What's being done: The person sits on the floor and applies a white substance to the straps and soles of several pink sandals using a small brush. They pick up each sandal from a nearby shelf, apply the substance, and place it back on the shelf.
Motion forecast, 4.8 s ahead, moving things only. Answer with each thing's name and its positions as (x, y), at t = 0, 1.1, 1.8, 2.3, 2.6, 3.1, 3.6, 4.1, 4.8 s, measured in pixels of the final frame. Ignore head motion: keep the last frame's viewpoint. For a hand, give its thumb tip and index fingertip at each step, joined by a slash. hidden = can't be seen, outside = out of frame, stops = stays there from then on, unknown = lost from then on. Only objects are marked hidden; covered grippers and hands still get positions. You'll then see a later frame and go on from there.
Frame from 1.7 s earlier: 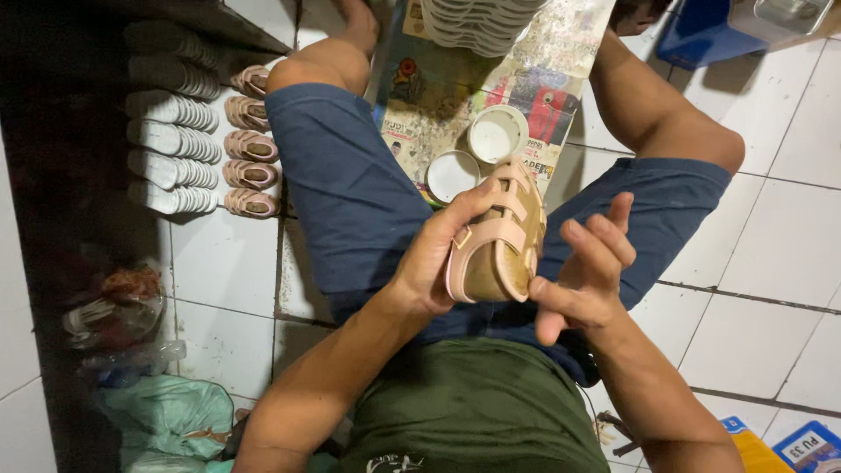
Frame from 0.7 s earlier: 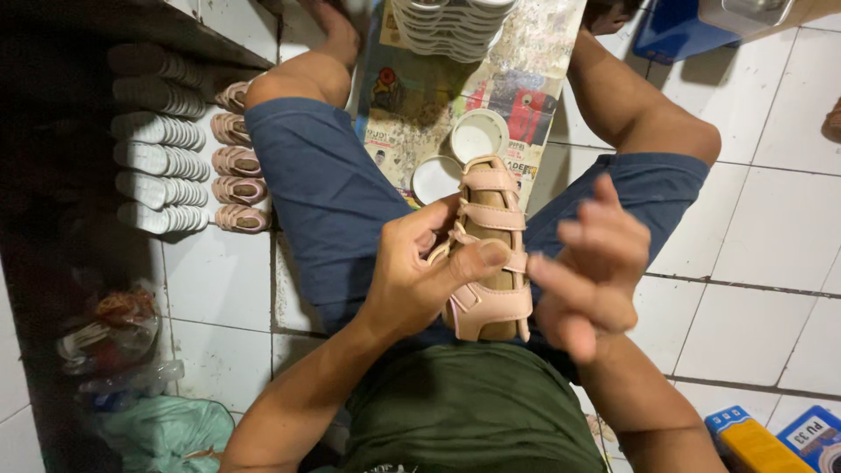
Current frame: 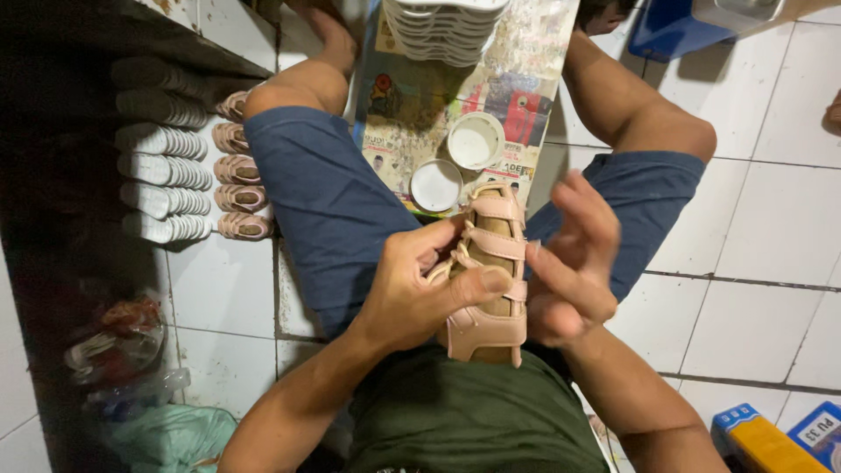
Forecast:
pink strappy sandal: (490, 272) (507, 267) (518, 273) (525, 282) (464, 231) (449, 251) (406, 202) (434, 256) (435, 271)
left hand: (496, 281)/(502, 233) (522, 325)/(507, 225) (517, 313)/(520, 219) (502, 293)/(523, 229) (450, 261)/(478, 194) (396, 176)/(457, 185) (343, 162)/(407, 151) (376, 188)/(439, 193) (380, 213)/(450, 224)
right hand: (573, 341)/(524, 261) (596, 335)/(550, 252) (619, 350)/(557, 275) (612, 347)/(558, 275) (662, 321)/(552, 268) (469, 325)/(451, 227) (434, 349)/(416, 241) (448, 343)/(428, 233) (502, 263)/(460, 221)

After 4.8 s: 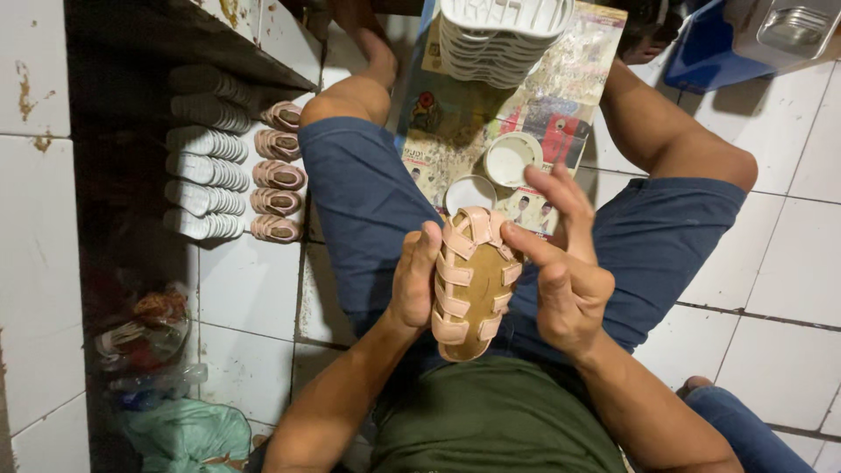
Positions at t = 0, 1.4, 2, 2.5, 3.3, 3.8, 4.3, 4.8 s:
pink strappy sandal: (473, 282) (482, 267) (492, 275) (487, 261) (226, 192) outside outside hidden
left hand: (424, 223)/(489, 238) (434, 199)/(493, 213) (447, 219)/(500, 243) (430, 207)/(489, 193) (165, 196)/(201, 127) (43, 399)/(95, 413) (104, 346)/(137, 376) (130, 346)/(155, 372)
right hand: (550, 277)/(505, 234) (542, 301)/(510, 231) (590, 341)/(532, 261) (564, 354)/(578, 242) (271, 315)/(176, 72) outside outside unknown

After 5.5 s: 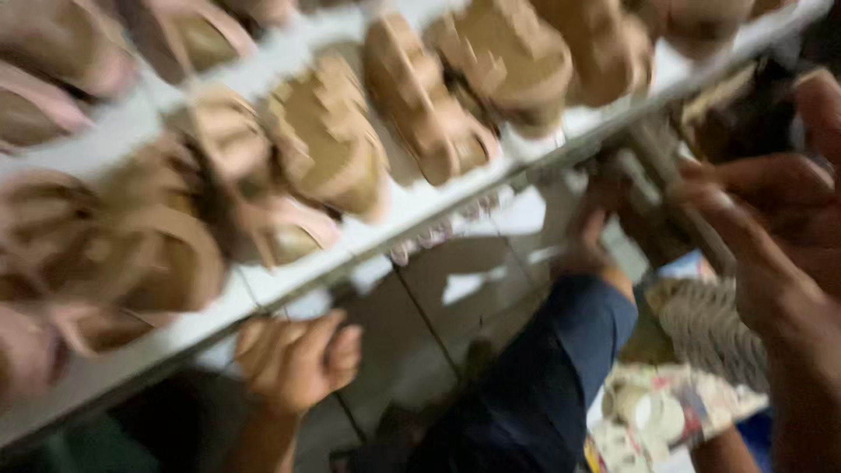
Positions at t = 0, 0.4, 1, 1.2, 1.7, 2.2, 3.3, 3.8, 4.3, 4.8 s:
pink strappy sandal: (402, 251) (395, 241) (452, 246) (518, 256) outside outside outside outside outside outside
left hand: (373, 312)/(355, 306) (409, 206)/(396, 209) (470, 223)/(473, 206) (525, 254)/(542, 231) outside outside outside outside outside outside
right hand: (704, 193)/(782, 99) (715, 428)/(733, 404) (633, 416)/(666, 393) (634, 413)/(664, 395) outside outside outside outside outside outside

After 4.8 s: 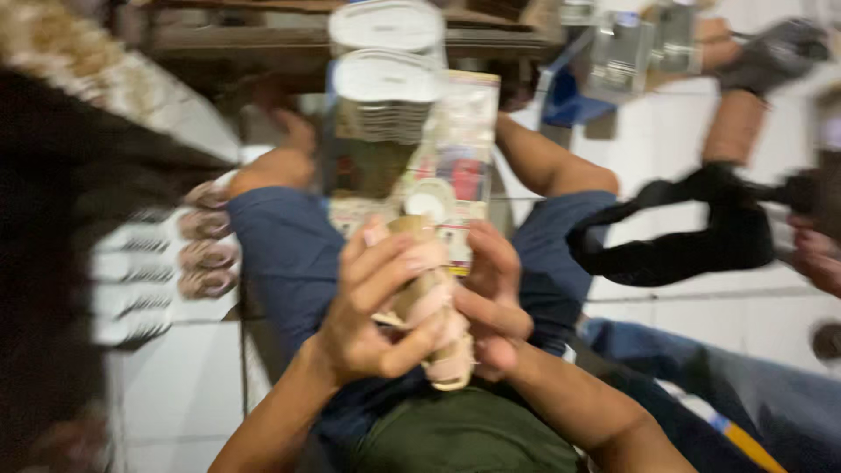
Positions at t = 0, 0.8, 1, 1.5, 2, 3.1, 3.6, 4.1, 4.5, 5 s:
pink strappy sandal: (428, 300) (442, 280) (436, 284) (419, 270) (416, 264) (427, 264) (376, 255) (382, 265) (430, 267) (439, 271)
left hand: (444, 314)/(437, 328) (450, 301)/(445, 303) (441, 300)/(442, 308) (439, 293)/(422, 291) (434, 287)/(418, 276) (440, 281)/(438, 269) (405, 277)/(365, 246) (399, 289)/(369, 251) (438, 276)/(421, 237) (444, 307)/(426, 230)
right hand: (524, 357)/(460, 295) (513, 311)/(459, 256) (505, 313)/(451, 260) (503, 343)/(446, 282) (485, 326)/(435, 273) (517, 331)/(457, 272) (417, 231)/(419, 207) (434, 227)/(433, 219) (527, 299)/(453, 255) (519, 309)/(455, 255)

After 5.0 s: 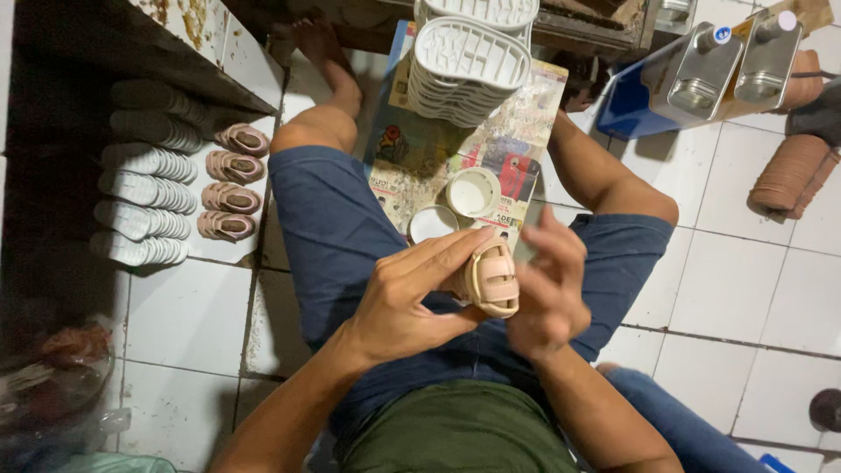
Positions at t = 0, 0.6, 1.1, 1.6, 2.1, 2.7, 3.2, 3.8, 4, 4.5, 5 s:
pink strappy sandal: (486, 273) (483, 276) (480, 287) (427, 265) (476, 284) (484, 295) (486, 278) (478, 269) (476, 267) (485, 283) (487, 281)
left hand: (481, 309)/(484, 229) (493, 329)/(488, 226) (486, 315)/(496, 251) (438, 298)/(421, 204) (491, 318)/(479, 214) (494, 305)/(493, 221) (489, 267)/(496, 226) (475, 240)/(491, 228) (475, 235)/(491, 226) (483, 240)/(508, 252) (478, 238)/(509, 242)
right hand: (564, 331)/(507, 261) (562, 333)/(515, 261) (559, 331)/(508, 260) (452, 204)/(463, 182) (575, 310)/(507, 242) (561, 331)/(513, 255) (579, 340)/(510, 273) (555, 367)/(510, 286) (550, 365)/(508, 287) (551, 368)/(504, 297) (535, 398)/(499, 323)

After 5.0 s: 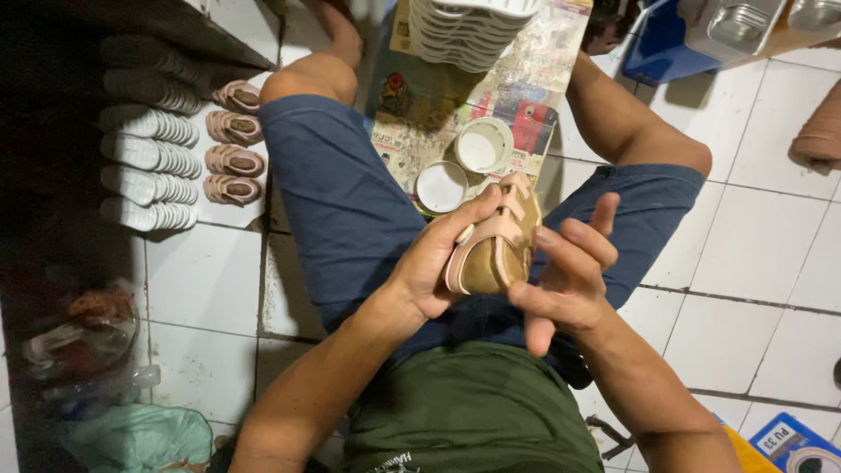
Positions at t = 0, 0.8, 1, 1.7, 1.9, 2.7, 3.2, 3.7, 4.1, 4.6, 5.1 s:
pink strappy sandal: (495, 239) (492, 237) (491, 236) (503, 264) (508, 267) (522, 254) (535, 257) (539, 275) (527, 271) (462, 222) (413, 223)
left hand: (485, 192)/(520, 197) (499, 232)/(495, 161) (500, 229)/(492, 159) (516, 273)/(508, 180) (525, 290)/(514, 183) (531, 315)/(528, 185) (521, 304)/(544, 215) (501, 277)/(551, 251) (519, 284)/(553, 286) (460, 259)/(451, 189) (354, 172)/(435, 172)
right hand: (543, 359)/(507, 283) (568, 358)/(531, 268) (571, 345)/(530, 256) (600, 348)/(553, 259) (605, 330)/(552, 239) (611, 329)/(565, 241) (606, 333)/(571, 255) (631, 345)/(572, 267) (652, 361)/(566, 288) (605, 184)/(526, 150) (468, 161)/(491, 156)

